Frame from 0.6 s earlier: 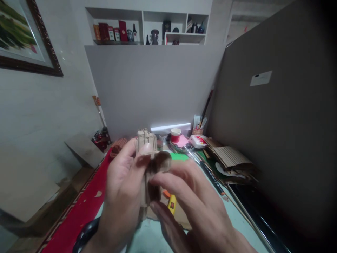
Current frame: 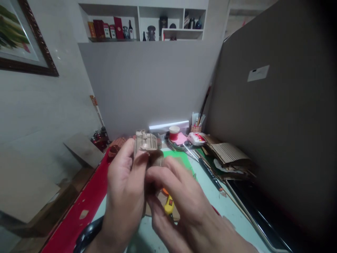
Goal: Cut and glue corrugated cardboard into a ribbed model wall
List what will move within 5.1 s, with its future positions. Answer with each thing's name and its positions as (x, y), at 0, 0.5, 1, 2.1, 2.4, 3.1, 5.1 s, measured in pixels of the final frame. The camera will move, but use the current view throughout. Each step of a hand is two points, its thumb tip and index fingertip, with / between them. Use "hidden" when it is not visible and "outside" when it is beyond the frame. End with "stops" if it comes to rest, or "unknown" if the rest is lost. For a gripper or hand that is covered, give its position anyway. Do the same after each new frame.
corrugated cardboard piece: (146, 153) (147, 151) (134, 158) (154, 168) (157, 172) (151, 167) (164, 164)
left hand: (151, 147)/(156, 153) (148, 147)/(148, 162) (131, 136)/(133, 140) (154, 147)/(153, 139) (156, 149)/(155, 139) (145, 143)/(149, 135) (171, 166)/(168, 152)
right hand: (153, 201)/(142, 194) (149, 203)/(142, 204) (138, 221)/(132, 225) (167, 177)/(170, 148) (177, 177)/(174, 161) (161, 192)/(170, 153) (181, 170)/(179, 176)

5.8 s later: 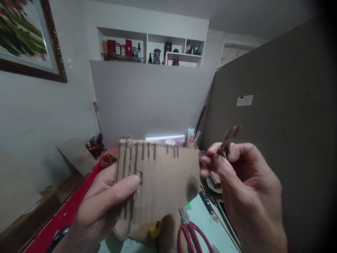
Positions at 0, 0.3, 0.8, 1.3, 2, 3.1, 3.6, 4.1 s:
corrugated cardboard piece: (155, 183) (157, 183) (151, 183) (150, 183) (150, 188) (146, 182) (148, 182) (150, 186)
left hand: (141, 173)/(146, 165) (142, 173)/(149, 149) (147, 170)/(153, 155) (143, 178)/(145, 171) (149, 185)/(160, 187) (139, 166)/(145, 158) (147, 177)/(146, 162) (151, 168)/(154, 156)
right hand: (213, 155)/(218, 159) (199, 187)/(183, 170) (176, 196)/(157, 167) (161, 195)/(152, 171) (149, 200)/(148, 174) (160, 215)/(150, 195) (152, 189)/(159, 191) (163, 186)/(165, 194)

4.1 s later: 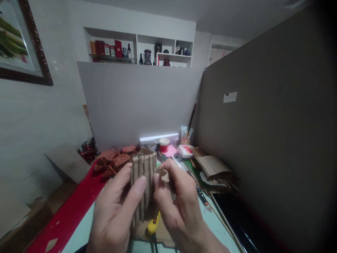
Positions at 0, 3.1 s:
corrugated cardboard piece: (143, 181) (114, 181)
left hand: (143, 164)/(147, 154) (132, 186)/(125, 193)

